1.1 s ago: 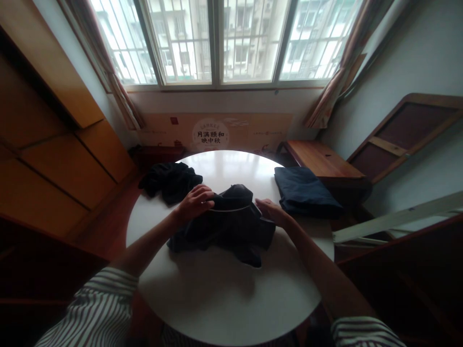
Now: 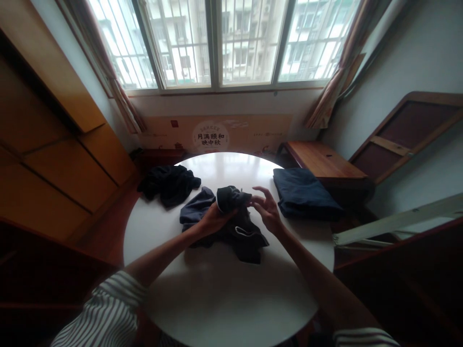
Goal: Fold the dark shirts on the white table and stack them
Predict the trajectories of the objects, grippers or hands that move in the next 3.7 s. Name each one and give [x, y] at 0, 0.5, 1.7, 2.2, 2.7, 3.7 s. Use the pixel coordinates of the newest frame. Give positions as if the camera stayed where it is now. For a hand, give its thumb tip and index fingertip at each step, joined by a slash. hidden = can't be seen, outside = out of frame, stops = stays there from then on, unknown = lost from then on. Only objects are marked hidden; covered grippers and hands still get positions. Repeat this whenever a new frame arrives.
dark gray polo shirt: [226, 224] [225, 227] [223, 191] [240, 216] [250, 205] [243, 205]
left hand: [238, 210]/[238, 200] [223, 201]/[228, 189] [204, 196]/[202, 197] [226, 206]/[227, 210] [218, 209]/[224, 204] [174, 206]/[185, 199]
right hand: [254, 203]/[251, 189] [251, 213]/[245, 191] [244, 166]/[242, 157] [256, 209]/[255, 201] [267, 175]/[257, 176] [311, 204]/[305, 192]

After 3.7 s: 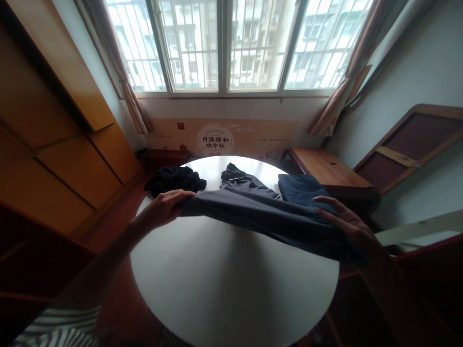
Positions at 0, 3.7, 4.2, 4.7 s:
dark gray polo shirt: [250, 208] [242, 245] [236, 240] [230, 224]
left hand: [183, 206]/[193, 199] [242, 196]/[242, 193] [217, 175]/[215, 179] [213, 169]/[211, 165]

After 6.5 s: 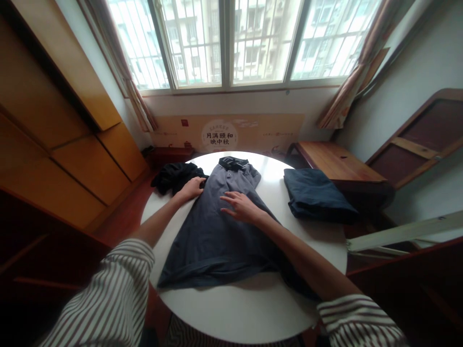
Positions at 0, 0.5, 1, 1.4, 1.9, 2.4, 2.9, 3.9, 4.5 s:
dark gray polo shirt: hidden [221, 224] [223, 224] [224, 224] [224, 223] [234, 226] [235, 229] stops
right hand: [222, 213]/[220, 202] [218, 217]/[217, 204] [219, 217]/[216, 203] [219, 217]/[216, 204] [218, 218]/[217, 205] [204, 249]/[209, 227] [250, 181]/[246, 178] [247, 174]/[251, 177] [254, 161]/[259, 156]

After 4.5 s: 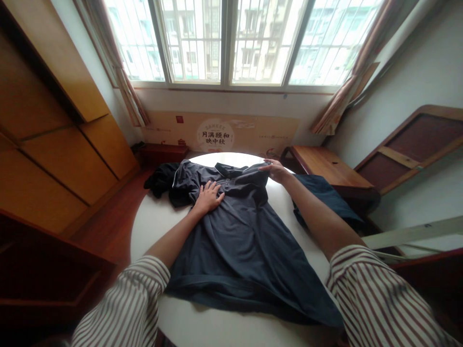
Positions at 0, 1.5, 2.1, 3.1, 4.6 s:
dark gray polo shirt: [237, 236] [235, 230] [237, 219] [235, 214] [236, 222]
left hand: [224, 194]/[221, 186] [217, 174]/[218, 177] [214, 156]/[216, 148] [182, 268]/[190, 253] [190, 165]/[187, 166]
right hand: [258, 164]/[263, 159] [246, 175]/[253, 178] [249, 160]/[249, 155] [327, 278]/[305, 268] [184, 293]/[175, 258]

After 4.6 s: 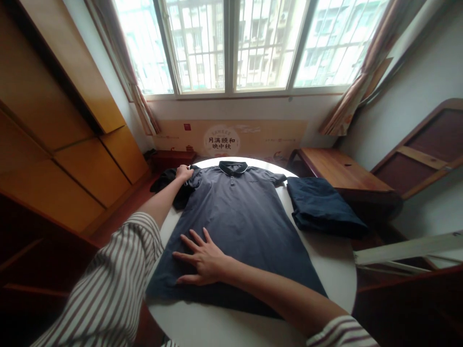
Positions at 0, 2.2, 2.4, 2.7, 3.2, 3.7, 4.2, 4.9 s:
left hand: [193, 170]/[190, 171] [228, 208]/[227, 197] [228, 208]/[227, 198] [224, 189]/[224, 191] [214, 170]/[214, 168] [218, 172]/[217, 167] [221, 172]/[213, 167] [241, 195]/[239, 186]

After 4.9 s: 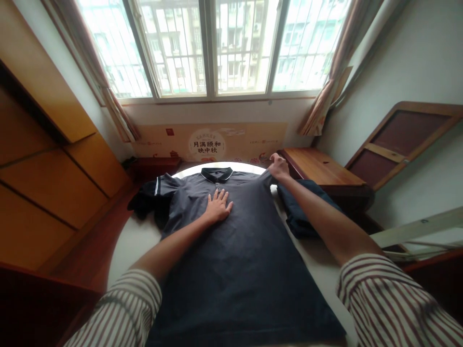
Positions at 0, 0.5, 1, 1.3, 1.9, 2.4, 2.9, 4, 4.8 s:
dark gray polo shirt: [226, 239] [223, 238] [223, 242] [224, 243] [222, 244] [220, 246] [223, 246] [223, 254] [223, 245]
left hand: [232, 203]/[228, 192] [178, 176]/[174, 176] [155, 183]/[152, 184] [177, 214]/[176, 212] [130, 341]/[151, 326] outside outside [155, 300]/[146, 304] unknown
right hand: [272, 166]/[271, 160] [236, 270]/[231, 248] [271, 342]/[257, 324] [291, 341]/[264, 327] [327, 337]/[303, 323] [347, 330]/[313, 303] [344, 329]/[309, 295] [310, 278]/[303, 269] [262, 187]/[265, 185]

